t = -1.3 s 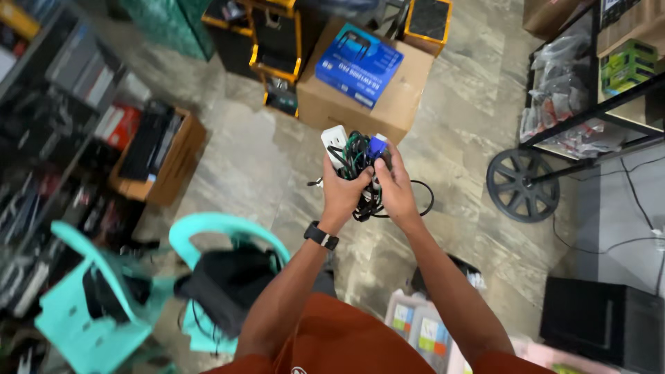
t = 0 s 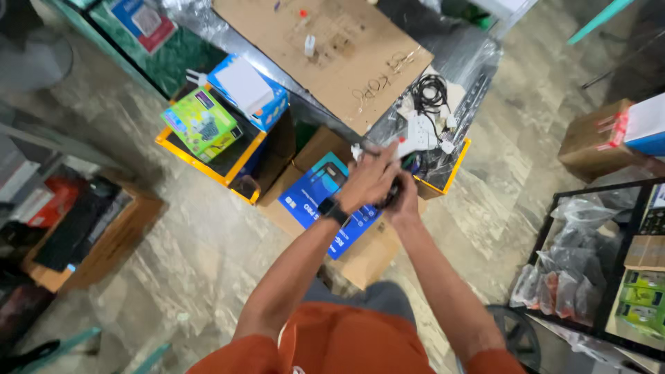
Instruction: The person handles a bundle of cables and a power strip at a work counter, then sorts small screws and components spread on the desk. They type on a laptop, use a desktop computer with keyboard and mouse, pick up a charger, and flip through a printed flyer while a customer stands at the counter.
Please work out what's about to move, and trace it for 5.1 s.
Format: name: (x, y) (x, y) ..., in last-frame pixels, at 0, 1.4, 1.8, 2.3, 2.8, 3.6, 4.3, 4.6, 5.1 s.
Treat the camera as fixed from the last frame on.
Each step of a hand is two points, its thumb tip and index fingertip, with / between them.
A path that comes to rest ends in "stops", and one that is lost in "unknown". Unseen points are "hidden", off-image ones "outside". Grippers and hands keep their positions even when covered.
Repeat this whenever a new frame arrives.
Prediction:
bundle of cables with white power strip: (387, 179) (398, 96) hidden hidden hidden hidden hidden hidden hidden
left hand: (396, 169)/(395, 141) (298, 212)/(271, 204) outside outside outside outside outside outside outside
right hand: (401, 165)/(385, 160) (311, 193)/(299, 187) outside outside outside outside outside outside outside

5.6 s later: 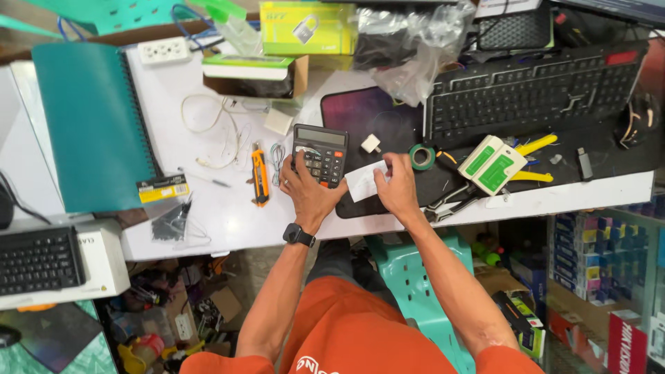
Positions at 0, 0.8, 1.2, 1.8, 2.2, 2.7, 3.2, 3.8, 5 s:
black calculator: (318, 156) (331, 114) (316, 109) stops
small white charger plug: (371, 143) (371, 143) (353, 149) (327, 148) (311, 148) stops
green tape roll: (421, 158) (412, 156) (384, 155) (368, 154) (362, 154) (355, 153) stops
green and white cable tester: (492, 164) (492, 164) (482, 160) (412, 166) (400, 169) (391, 165) stops
black and orange screwdriver: (447, 159) (447, 159) (447, 159) (447, 159) (447, 159) (429, 152) (411, 145) (342, 155) (291, 193)
yellow-handled crimping tool: (528, 162) (528, 162) (528, 162) (528, 162) (528, 162) (495, 159) (490, 163) (422, 195) (321, 208)
gray-handled pliers: (449, 204) (449, 204) (449, 204) (449, 204) (449, 204) (449, 204) (449, 204) (415, 218) (310, 195)
left hand: (342, 180)/(300, 151) (365, 151)/(351, 123) (369, 168)/(371, 146) (369, 156)/(370, 131) (391, 167)/(398, 154) (430, 169)/(438, 159) (380, 145)/(393, 139) (337, 162)/(334, 151) (293, 191)/(296, 182)
right hand: (376, 170)/(383, 155) (406, 178)/(412, 161) (438, 165)/(486, 159) (394, 185)/(430, 159) (460, 187)/(464, 169) (492, 180)/(500, 165) (474, 186)/(488, 179) (442, 209)/(428, 178) (317, 216)/(346, 187)

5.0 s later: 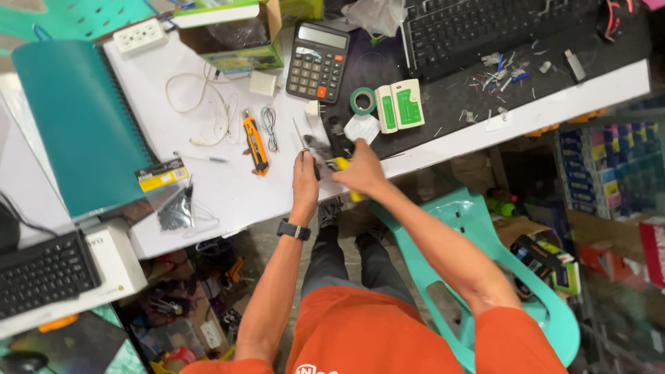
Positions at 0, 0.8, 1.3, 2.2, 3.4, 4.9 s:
yellow-handled crimping tool: (338, 166) (320, 152) (328, 144) stops
gray-handled pliers: (324, 156) (324, 165) (339, 158) stops
orange utility knife: (255, 143) (255, 143) (255, 139) (330, 81) (366, 64) (366, 64)
small coiled gray cable: (269, 128) (269, 128) (272, 114) hidden (386, 61) (386, 61)
clear pen: (204, 158) (204, 158) (212, 160) (288, 99) (351, 74) (351, 74)
left hand: (308, 152)/(308, 148) (280, 152)/(250, 140) (226, 151)/(199, 143) (296, 113)/(300, 111) (470, 115)/(472, 102) (481, 75)/(483, 67)
right hand: (335, 175)/(357, 144) (338, 143)/(337, 133) (248, 149)/(261, 111) (323, 98)/(336, 65) (494, 109)/(497, 100) (499, 79)/(505, 71)

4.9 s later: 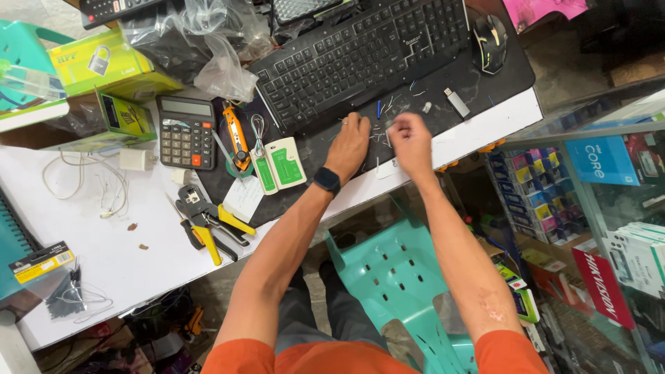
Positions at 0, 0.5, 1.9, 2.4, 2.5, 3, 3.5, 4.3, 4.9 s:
handful of clear connectors: hidden hidden (295, 113) (272, 100) (265, 92) hidden hidden hidden hidden
crumpled clear plastic bag: (226, 75) (226, 75) (233, 66) (174, 75) (171, 77) (187, 82) (207, 84) (203, 88) (203, 88)
pile of wire clippings: (384, 119) (384, 119) (384, 119) (384, 119) (384, 119) (384, 119) (384, 119) (378, 131) (376, 134)
left hand: (366, 132)/(367, 124) (351, 109)/(348, 121) (259, 82)/(224, 68) (167, 88)/(174, 84) (164, 89)/(171, 86) (185, 97)/(182, 90) (215, 103)/(214, 90) (360, 168)/(351, 138) (360, 150)/(360, 121)
right hand: (391, 130)/(395, 122) (421, 110)/(430, 100) (304, 88)/(288, 87) (270, 82)/(266, 78) (260, 77)/(259, 70) (241, 103)/(236, 74) (259, 118)/(249, 100) (392, 144)/(398, 122) (389, 131)/(389, 108)

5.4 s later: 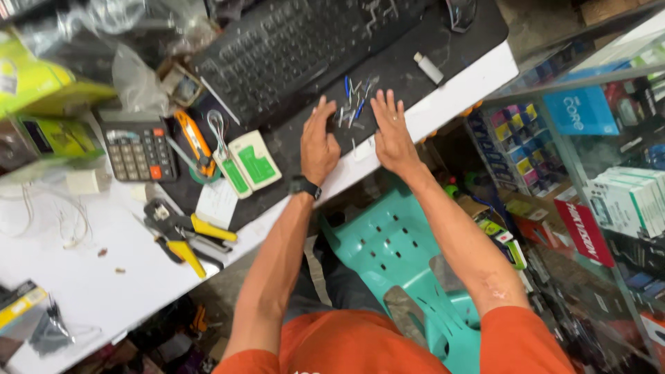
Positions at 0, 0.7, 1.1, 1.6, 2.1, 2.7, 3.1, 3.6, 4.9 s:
silver USB flash drive: (428, 69) (428, 69) (410, 72) (408, 142) (500, 240) outside outside outside outside
left hand: (326, 133)/(335, 104) (329, 155)/(321, 130) (327, 152)/(321, 131) (335, 162)/(334, 144) (472, 233)/(479, 227) outside outside outside outside
right hand: (385, 132)/(377, 99) (388, 129)/(385, 112) (400, 101)/(408, 80) (405, 151)/(422, 130) (486, 251)/(514, 236) outside outside outside outside

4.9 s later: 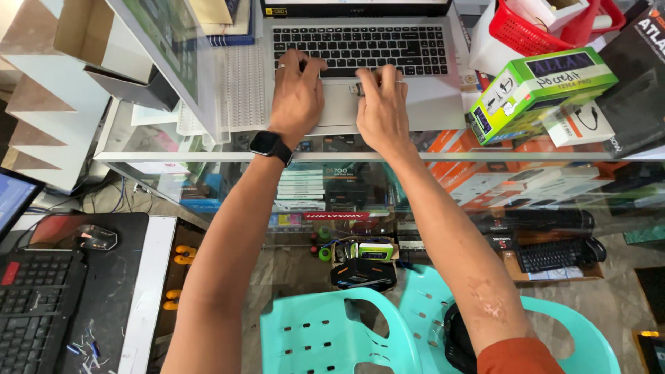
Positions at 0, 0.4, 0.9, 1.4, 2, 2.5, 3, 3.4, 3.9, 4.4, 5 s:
silver USB flash drive: (356, 89) (345, 85) (314, 53) (317, 56) (321, 58) (322, 60) (323, 64) stops
left hand: (314, 81)/(323, 68) (345, 96)/(332, 71) (294, 50)/(292, 51) (296, 49)/(295, 54) (301, 49)/(298, 55) (301, 51)/(299, 54) stops
right hand: (367, 99)/(361, 74) (360, 97)/(354, 79) (335, 110)/(347, 80) (339, 117)/(347, 113) (335, 125)/(340, 112) (336, 124)/(341, 98) (341, 110)/(347, 103) (341, 109)/(348, 102) (340, 113)/(346, 94) (343, 107)/(350, 85) (344, 105)/(355, 83)

